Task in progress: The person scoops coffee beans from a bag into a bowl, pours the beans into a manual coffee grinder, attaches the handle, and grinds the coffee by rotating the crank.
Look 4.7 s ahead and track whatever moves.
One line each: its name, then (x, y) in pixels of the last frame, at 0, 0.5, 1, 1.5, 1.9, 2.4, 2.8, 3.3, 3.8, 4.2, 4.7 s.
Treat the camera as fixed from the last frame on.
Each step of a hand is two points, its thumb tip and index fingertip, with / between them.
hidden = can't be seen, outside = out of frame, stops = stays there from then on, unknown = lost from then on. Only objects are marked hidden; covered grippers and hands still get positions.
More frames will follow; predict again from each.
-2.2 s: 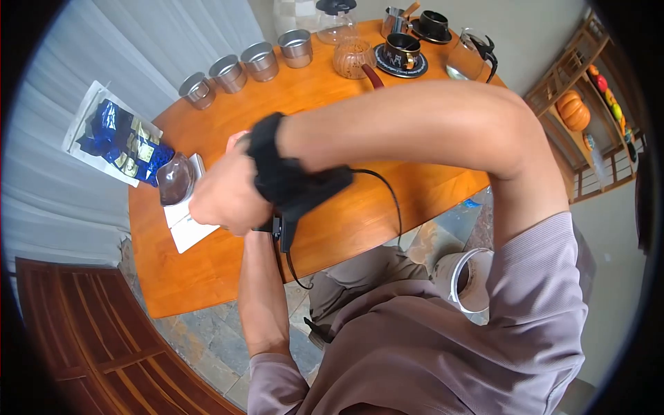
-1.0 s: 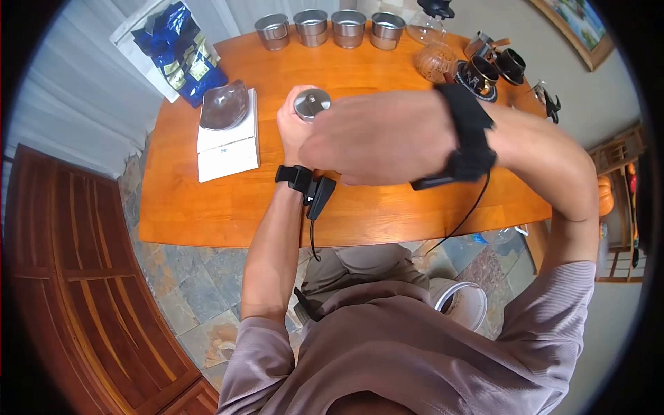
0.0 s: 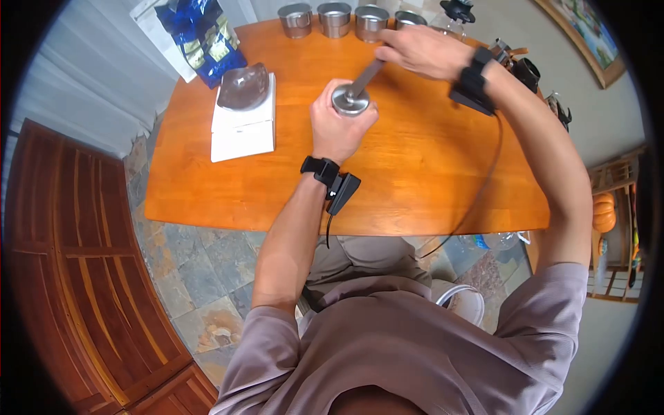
steel manual coffee grinder with crank: (351, 101) (349, 93) (375, 104) (379, 101) (372, 97) (363, 91) (353, 91) (344, 100) (346, 97) stops
left hand: (370, 105)/(359, 94) (363, 98)/(360, 91) (392, 109)/(381, 98) (401, 108)/(386, 96) (389, 117)/(377, 108) (384, 93)/(370, 83) (376, 92)/(358, 84) (368, 102)/(360, 94) (365, 100)/(354, 93) (366, 97)/(354, 89) (356, 110)/(347, 98)
right hand: (378, 50)/(394, 51) (326, 156)/(343, 144) (369, 37)/(389, 39) (443, 116)/(463, 115) (306, 133)/(319, 115) (426, 87)/(440, 86) (339, 169)/(353, 145) (260, 88)/(285, 75) (353, 42)/(374, 48) (405, 116)/(429, 122) (257, 122)/(283, 107)

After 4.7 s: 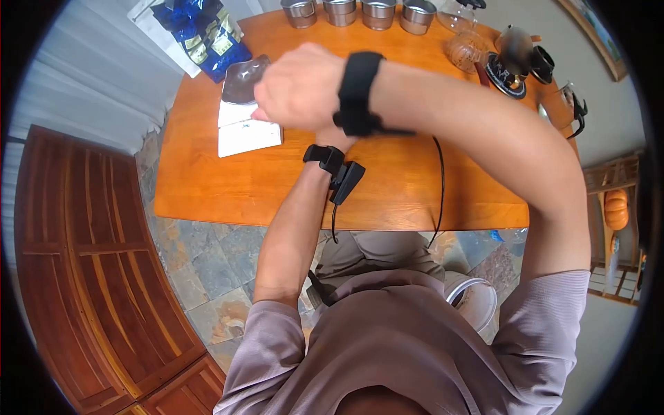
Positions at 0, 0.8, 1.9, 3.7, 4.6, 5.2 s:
steel manual coffee grinder with crank: (351, 84) (350, 86) (349, 90) hidden (353, 99) (365, 84)
left hand: (366, 100)/(356, 87) (372, 87)/(358, 80) (339, 125)/(301, 99) (454, 107)/(425, 92) (368, 30)/(346, 22) (375, 158)/(343, 164)
right hand: (261, 116)/(287, 100) (359, 31)/(373, 33) (338, 127)/(329, 60) (347, 91)/(348, 87) (351, 118)/(353, 105) (347, 105)/(347, 94)

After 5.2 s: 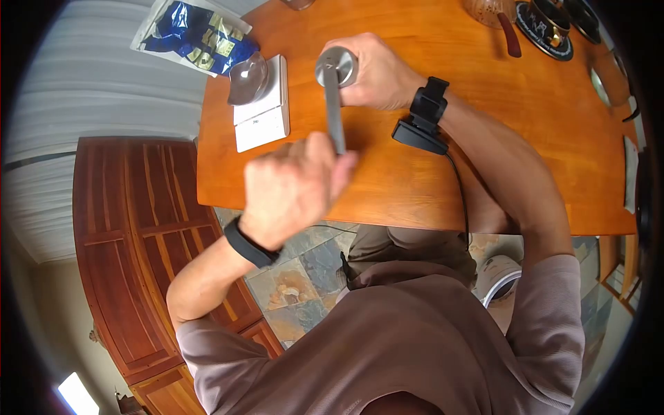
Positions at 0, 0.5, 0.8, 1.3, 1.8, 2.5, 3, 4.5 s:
steel manual coffee grinder with crank: (336, 70) (337, 67) (340, 63) (346, 57) (353, 50) (347, 50) (341, 53) (344, 61)
left hand: (353, 156)/(316, 166) (285, 38)/(266, 59) outside/(299, 8) (439, 41)/(390, 36) (288, 131)/(274, 149) (346, 132)/(320, 136) (272, 83)/(261, 103) (303, 129)/(279, 145)
right hand: (326, 96)/(327, 82) (328, 93)/(333, 81) (329, 90)/(334, 77) (320, 97)/(314, 80) (332, 71)/(342, 60) (325, 75)/(332, 56) (333, 78)/(335, 64) (333, 93)/(334, 79)

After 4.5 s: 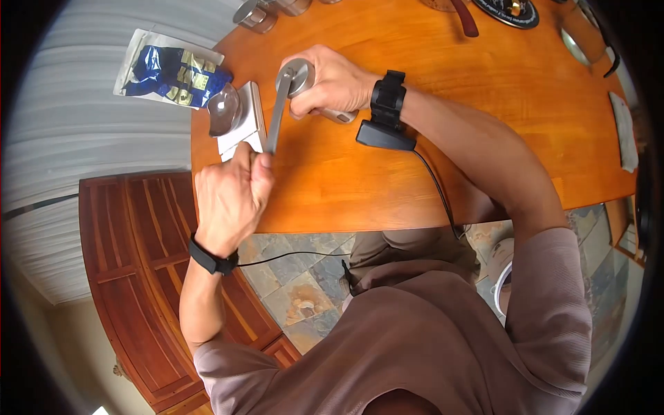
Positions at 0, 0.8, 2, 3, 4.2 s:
steel manual coffee grinder with crank: (298, 81) (293, 84) (285, 114) (295, 100) (298, 110)
left hand: (268, 153)/(252, 170) (281, 17)/(286, 10) (251, 58)/(241, 82) (294, 183)/(273, 200) (379, 148)/(343, 158)
right hand: (295, 113)/(293, 99) (296, 108)/(297, 95) (288, 135)/(289, 119) (296, 129)/(295, 114) (305, 139)/(306, 123)

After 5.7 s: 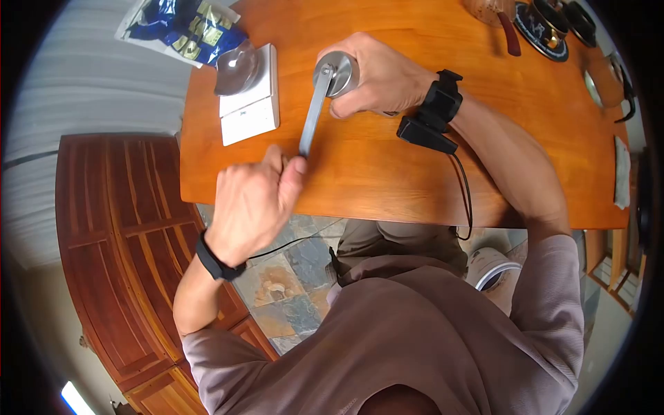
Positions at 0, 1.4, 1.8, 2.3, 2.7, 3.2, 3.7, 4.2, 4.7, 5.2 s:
steel manual coffee grinder with crank: (336, 76) (336, 83) (341, 75) (347, 66) (344, 82) (350, 75) (346, 86) (444, 104) (348, 83) (344, 91)
left hand: (307, 163)/(281, 178) (324, 3)/(292, 28) (451, 87)/(399, 82) (274, 105)/(253, 129) (374, 5)/(354, 5) (331, 174)/(297, 176) (314, 18)/(284, 45) (457, 136)/(414, 101) (328, 300)/(331, 287) (305, 298)/(313, 291)
right hand: (338, 110)/(342, 97) (341, 108)/(341, 90) (340, 116)/(341, 102) (343, 99)/(342, 85) (340, 116)/(339, 98) (346, 112)/(344, 96) (343, 124)/(342, 105) (335, 128)/(332, 101) (338, 125)/(332, 92) (343, 121)/(331, 84)

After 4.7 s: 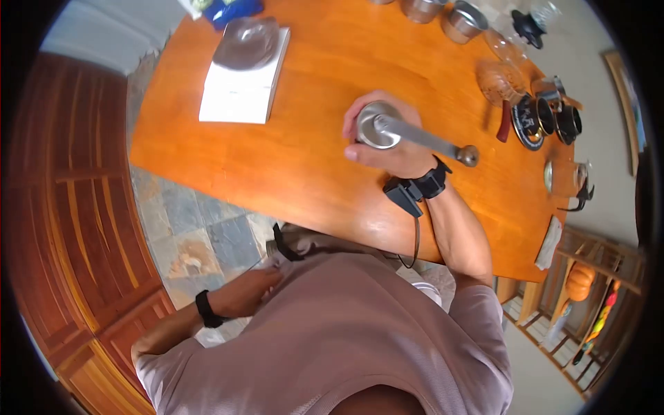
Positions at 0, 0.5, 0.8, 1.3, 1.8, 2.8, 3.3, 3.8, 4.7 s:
steel manual coffee grinder with crank: (380, 127) (371, 130) (371, 132) (377, 127) (364, 156) (371, 133) (382, 126) (364, 133) (417, 168)
left hand: (277, 298)/(281, 287) (248, 291)/(255, 285) (299, 323)/(300, 300) (331, 395)/(332, 375) (321, 383)/(331, 373) (376, 170)/(355, 103) (411, 146)/(406, 120) (406, 143)/(404, 123) (433, 175)/(433, 152)
right hand: (347, 154)/(352, 119) (352, 150)/(352, 110) (353, 143)/(355, 106) (351, 147)/(357, 116) (351, 141)/(359, 115) (485, 161)/(495, 100) (469, 181)/(465, 149) (456, 223)/(447, 210) (472, 104)/(484, 100)

